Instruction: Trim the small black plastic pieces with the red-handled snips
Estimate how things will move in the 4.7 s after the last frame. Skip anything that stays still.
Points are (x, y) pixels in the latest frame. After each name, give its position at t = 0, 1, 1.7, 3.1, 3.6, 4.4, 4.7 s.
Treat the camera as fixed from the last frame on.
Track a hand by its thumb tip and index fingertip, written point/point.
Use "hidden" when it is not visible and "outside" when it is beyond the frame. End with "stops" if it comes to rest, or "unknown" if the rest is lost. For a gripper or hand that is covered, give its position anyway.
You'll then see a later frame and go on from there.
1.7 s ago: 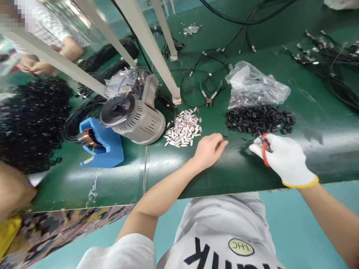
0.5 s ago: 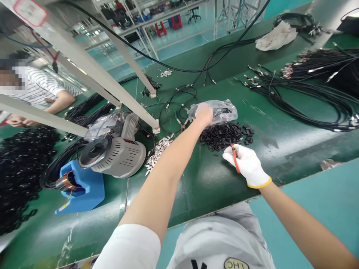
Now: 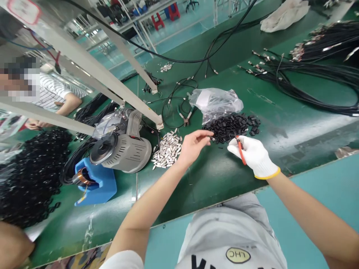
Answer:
red-handled snips: (241, 149) (222, 160) (219, 162) (219, 165) stops
small black plastic piece: (212, 139) (205, 156) (202, 160) stops
left hand: (211, 138)/(212, 134) (205, 160)/(206, 152) (203, 160)/(203, 158) stops
right hand: (229, 147)/(233, 148) (217, 162)/(227, 161) (215, 163)/(227, 160) (213, 169)/(227, 160) (212, 172)/(228, 163) (206, 170)/(225, 164) (208, 169)/(226, 165)

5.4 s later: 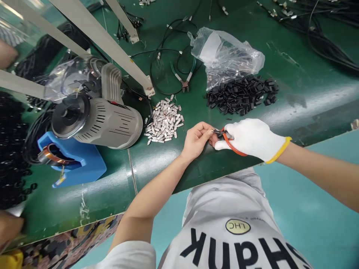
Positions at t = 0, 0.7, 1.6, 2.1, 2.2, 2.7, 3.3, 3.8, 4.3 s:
right hand: (216, 143)/(234, 137) (220, 143)/(237, 135) (216, 142)/(235, 137) (214, 141)/(234, 135) (215, 141)/(233, 136) (216, 140)/(232, 136) (217, 137)/(229, 140) (222, 135)/(223, 134) (230, 133)/(226, 129)

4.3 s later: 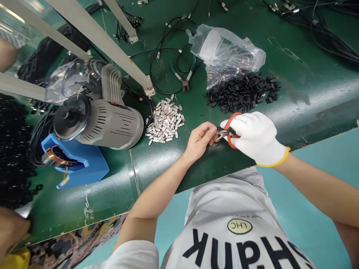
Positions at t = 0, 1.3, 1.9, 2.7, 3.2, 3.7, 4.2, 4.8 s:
small black plastic piece: (218, 132) (215, 130) (214, 129) stops
right hand: (232, 132)/(228, 128) (223, 139)/(240, 133) (216, 142)/(236, 134) (215, 139)/(235, 133) (214, 137)/(233, 134) (213, 138)/(233, 135) (214, 136)/(231, 139) (223, 138)/(237, 130)

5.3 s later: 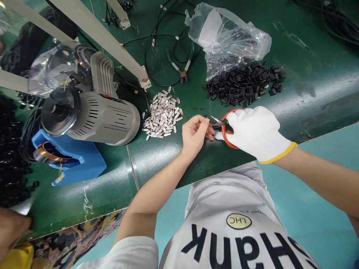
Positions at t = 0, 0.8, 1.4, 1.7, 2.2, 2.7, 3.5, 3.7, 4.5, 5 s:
red-handled snips: (225, 127) (227, 126) (227, 128) (228, 128) (229, 127) (229, 127) (230, 125) stops
small black plastic piece: (210, 123) (210, 122) (210, 122) (212, 122) (212, 123) (213, 123) (212, 124) (212, 124) (215, 125) (216, 129)
left hand: (211, 116)/(209, 127) (211, 116)/(209, 127) (211, 116)/(211, 127) (212, 118)/(212, 127) (212, 118)/(212, 127) (213, 118)/(213, 128) (213, 118)/(213, 128) (213, 117)/(212, 128) (218, 122)/(214, 131) (220, 124)/(214, 135)
right hand: (224, 130)/(238, 125) (232, 125)/(241, 124) (226, 129)/(243, 127) (224, 134)/(240, 124) (228, 130)/(243, 126) (226, 131)/(242, 124) (232, 126)/(245, 124) (230, 127)/(244, 125) (230, 134)/(244, 121) (236, 125)/(251, 124)

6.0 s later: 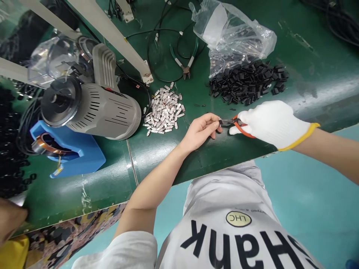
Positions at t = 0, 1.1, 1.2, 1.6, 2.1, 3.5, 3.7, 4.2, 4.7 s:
red-handled snips: (236, 124) (247, 118) (249, 119) (245, 116) (236, 122) (228, 120) (232, 118) (231, 112) (234, 112)
small black plastic piece: (220, 123) (218, 121) (217, 120) (214, 116) (217, 116) (215, 118) (213, 115) (218, 121) (218, 120)
left hand: (223, 122)/(220, 125) (221, 124)/(221, 120) (221, 123)/(221, 118) (216, 118)/(216, 116) (218, 119)/(217, 112) (215, 116)/(212, 119) (212, 114)/(210, 117) (219, 119)/(217, 122) (222, 121)/(217, 126)
right hand: (233, 131)/(250, 124) (227, 120)/(241, 128) (233, 121)/(251, 122) (243, 119)/(259, 112) (235, 127)/(249, 119) (231, 123)/(240, 118) (230, 120)/(239, 115) (223, 115)/(223, 119) (222, 116)/(225, 116)

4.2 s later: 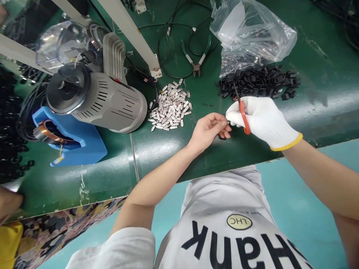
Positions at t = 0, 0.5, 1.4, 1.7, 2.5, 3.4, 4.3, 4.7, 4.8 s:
red-handled snips: (243, 114) (245, 115) (236, 123) (235, 122) (236, 124) (236, 125) (242, 127) (241, 132) (241, 131)
small black plastic piece: (228, 122) (228, 121) (223, 117) (223, 116) (223, 118) (225, 123) (224, 130) stops
left hand: (231, 120)/(226, 123) (234, 122)/(226, 127) (228, 118)/(225, 124) (228, 118)/(225, 124) (228, 122)/(224, 128) (229, 126)/(225, 131) (227, 134)/(215, 136) stops
right hand: (234, 117)/(233, 121) (233, 117)/(235, 118) (241, 129)/(254, 121) (241, 126)/(251, 120) (243, 126)/(251, 122) (246, 129)/(253, 128) (247, 131)/(263, 126) (242, 137)/(261, 131) (243, 136)/(261, 131)

